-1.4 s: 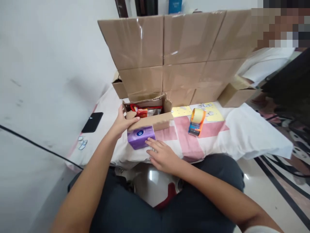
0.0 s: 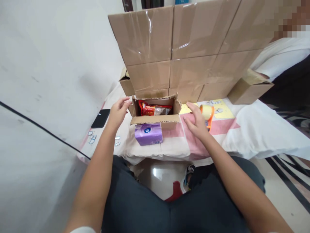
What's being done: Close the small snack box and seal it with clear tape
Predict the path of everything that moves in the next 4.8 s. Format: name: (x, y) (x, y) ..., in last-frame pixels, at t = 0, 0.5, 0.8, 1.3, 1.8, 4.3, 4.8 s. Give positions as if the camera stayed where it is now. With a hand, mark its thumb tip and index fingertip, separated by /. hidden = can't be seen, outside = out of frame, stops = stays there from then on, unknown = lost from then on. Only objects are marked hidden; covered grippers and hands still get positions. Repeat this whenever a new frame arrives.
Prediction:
small cardboard snack box: (155, 111) (154, 112) (156, 114) (156, 113) (156, 113) (150, 131) (151, 131)
left hand: (130, 101)/(131, 99) (131, 113)/(134, 106) (134, 112)/(135, 102) (134, 111)/(133, 112) (126, 112)/(134, 113) unknown
right hand: (186, 117)/(187, 103) (179, 115)/(171, 112) (184, 108)/(174, 105) (180, 106)/(174, 106) (175, 122)/(183, 100) (173, 143)/(182, 110) (174, 143)/(177, 115)

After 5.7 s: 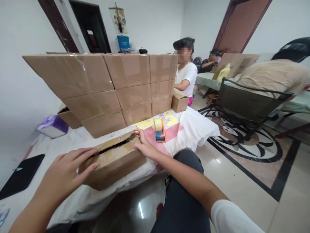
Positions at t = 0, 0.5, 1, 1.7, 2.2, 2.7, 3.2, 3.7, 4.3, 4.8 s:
small cardboard snack box: (114, 161) (113, 159) (112, 157) (115, 155) (115, 155) (114, 155) (120, 152) (120, 150) (118, 156) (118, 156)
orange tape dispenser with tape roll: (159, 130) (159, 130) (159, 130) (159, 130) (159, 130) (159, 130) (159, 130) (159, 129) (152, 135) (155, 141)
left hand: (97, 162)/(98, 152) (82, 150)/(72, 147) (90, 155)/(89, 154) (100, 156)/(99, 157) (93, 156)/(92, 146) (99, 176)/(102, 155) (115, 160)/(108, 139) (122, 161)/(119, 148) (142, 157)/(139, 147) (158, 155)/(157, 155)
right hand: (132, 146)/(133, 130) (133, 147)/(134, 129) (132, 147)/(133, 129) (132, 147)/(133, 128) (132, 146)/(133, 127) (130, 146)/(131, 128) (131, 144)/(131, 127) (159, 124)/(160, 123) (152, 130)/(150, 131) (162, 135)/(160, 145)

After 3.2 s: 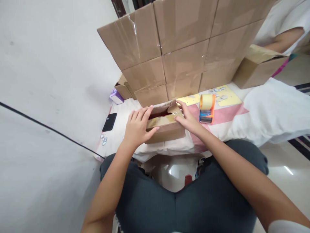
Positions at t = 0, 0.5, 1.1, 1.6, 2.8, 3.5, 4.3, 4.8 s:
small cardboard snack box: (164, 123) (162, 122) (156, 125) stops
orange tape dispenser with tape roll: (207, 108) (207, 109) (205, 113) (212, 121) (205, 122) (204, 120) (200, 122) (196, 123)
left hand: (158, 129)/(154, 109) (164, 131)/(162, 119) (184, 134)/(182, 123) (207, 137)/(203, 136) (202, 140)/(181, 124) (199, 138)/(185, 126) (200, 141)/(192, 150) (194, 141)/(190, 147)
right hand: (174, 118)/(175, 101) (209, 102)/(210, 101) (202, 107)/(198, 109) (220, 114)/(211, 127) (217, 106)/(207, 119) (218, 103)/(207, 113) (214, 104)/(205, 114) (213, 108)/(203, 112)

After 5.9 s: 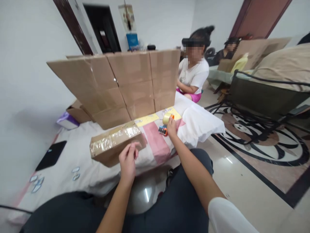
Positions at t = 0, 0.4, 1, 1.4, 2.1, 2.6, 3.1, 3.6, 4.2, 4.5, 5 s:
small cardboard snack box: (116, 144) (116, 144) (116, 144) (117, 144) (117, 141) (117, 142) (118, 142) (118, 141) (119, 138) (123, 134) (124, 134)
strip of clear tape: (137, 144) (135, 141) (125, 149) (113, 133) (113, 136) (115, 134) (118, 134) (120, 131) hidden hidden hidden
left hand: (134, 144)/(139, 144) (132, 143)/(138, 142) (125, 151)/(128, 154) (105, 147)/(104, 139) (119, 146)/(115, 140) (118, 147)/(116, 139) (119, 146)/(118, 138) (121, 145)/(119, 139) (129, 144)/(126, 132) (130, 143)/(128, 130) (131, 142)/(128, 130)
right hand: (172, 117)/(169, 122) (142, 134)/(141, 135) (125, 150)/(124, 151) (120, 123)/(122, 127) (117, 131)/(120, 134) (123, 132)/(123, 134) (122, 133)/(123, 135) (119, 133)/(126, 126) (171, 108)/(169, 108) (168, 111)/(166, 111) (168, 109)/(168, 110)

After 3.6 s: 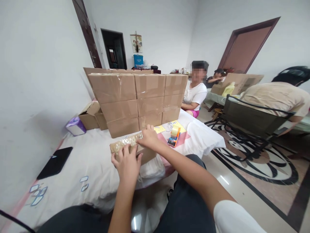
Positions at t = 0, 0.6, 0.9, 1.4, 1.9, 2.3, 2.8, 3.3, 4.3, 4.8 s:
small white sticker: hidden (175, 122) (172, 123) (173, 122) (179, 119) (168, 134) (160, 141) (157, 144) (150, 153) (150, 154)
left hand: (139, 152)/(137, 146) (146, 152)/(144, 140) (146, 151)/(144, 138) (146, 150)/(145, 139) (146, 150)/(145, 143) (142, 154)/(143, 146) (141, 154)/(142, 147) (142, 155)/(143, 146) (153, 156)/(147, 148) (152, 156)/(149, 149)
right hand: (136, 141)/(142, 135) (176, 121)/(175, 121) (173, 124)/(171, 123) (174, 122)/(173, 123) (179, 118)/(180, 119) (168, 134)/(169, 131) (159, 142)/(159, 139) (157, 146)/(157, 142) (151, 153)/(149, 148) (150, 153)/(151, 148)

